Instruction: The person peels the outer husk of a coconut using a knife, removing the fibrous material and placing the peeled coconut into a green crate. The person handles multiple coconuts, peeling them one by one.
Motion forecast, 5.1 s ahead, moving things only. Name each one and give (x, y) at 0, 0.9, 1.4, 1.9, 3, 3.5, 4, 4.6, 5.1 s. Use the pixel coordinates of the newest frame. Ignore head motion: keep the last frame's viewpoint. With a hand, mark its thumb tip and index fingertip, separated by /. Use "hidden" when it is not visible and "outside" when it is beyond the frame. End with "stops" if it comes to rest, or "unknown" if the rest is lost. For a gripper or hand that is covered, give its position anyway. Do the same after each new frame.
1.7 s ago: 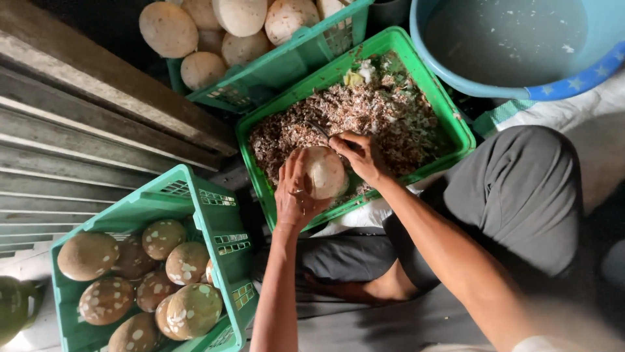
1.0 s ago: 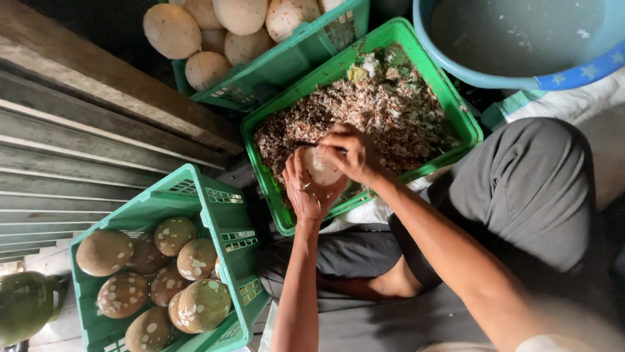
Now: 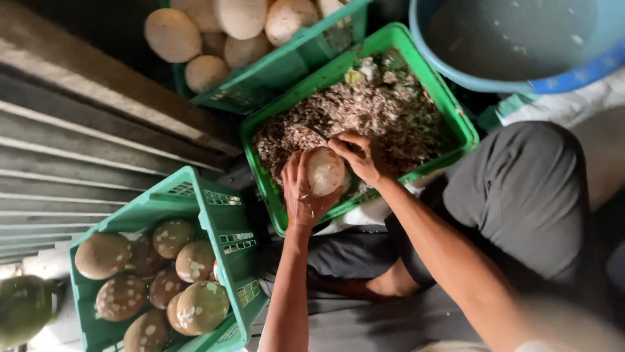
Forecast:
left hand: (343, 189)/(310, 148) (349, 181)/(309, 152) (347, 180)/(306, 150) (346, 180)/(306, 151) (346, 181)/(306, 149) (342, 181)/(303, 148) (347, 181)/(297, 141) (346, 181)/(302, 147) (345, 184)/(304, 146)

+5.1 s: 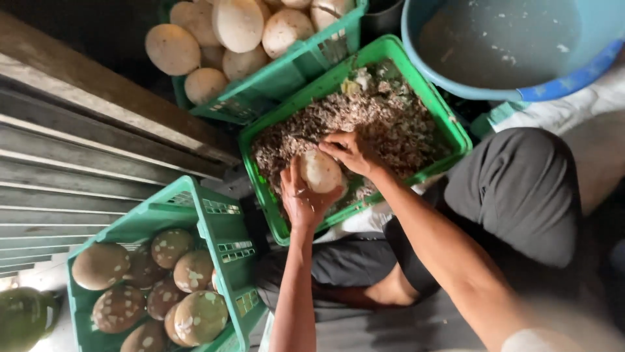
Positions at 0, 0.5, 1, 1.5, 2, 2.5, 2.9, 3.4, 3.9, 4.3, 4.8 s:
small dark peeling knife: (317, 142) (318, 146) (336, 135) (306, 160) (313, 155) (310, 158) (332, 150) (333, 140) (294, 185) (310, 164) (308, 161)
right hand: (317, 145)/(320, 147) (318, 155)/(319, 155) (340, 140)/(339, 144) (317, 156)/(317, 161) (316, 152)/(317, 155) (314, 150)/(316, 151) (333, 152)/(331, 147) (335, 146)/(334, 148) (309, 168)/(312, 174) (321, 168)/(320, 169) (320, 159)/(320, 157)

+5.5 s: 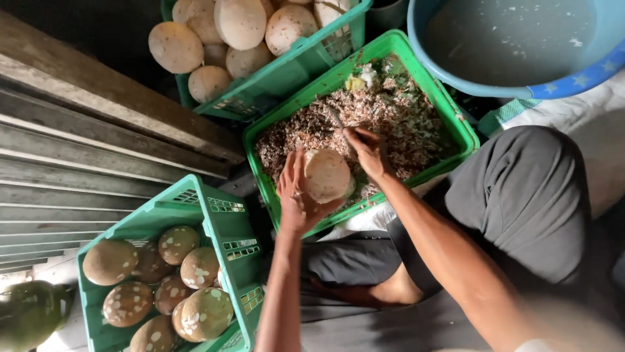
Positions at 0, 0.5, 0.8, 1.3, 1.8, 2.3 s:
small dark peeling knife: (341, 124) (352, 115) (347, 116) (342, 118) (327, 144) (300, 156)
left hand: (341, 198)/(299, 144) (342, 198)/(311, 146) (355, 182)/(282, 162) (353, 193)/(296, 152) (337, 180)/(303, 151) (348, 180)/(304, 153)
right hand: (340, 130)/(338, 133) (354, 124)/(351, 123) (349, 128)/(346, 130) (346, 130)/(344, 130) (328, 149)/(327, 152) (312, 156)/(315, 157)

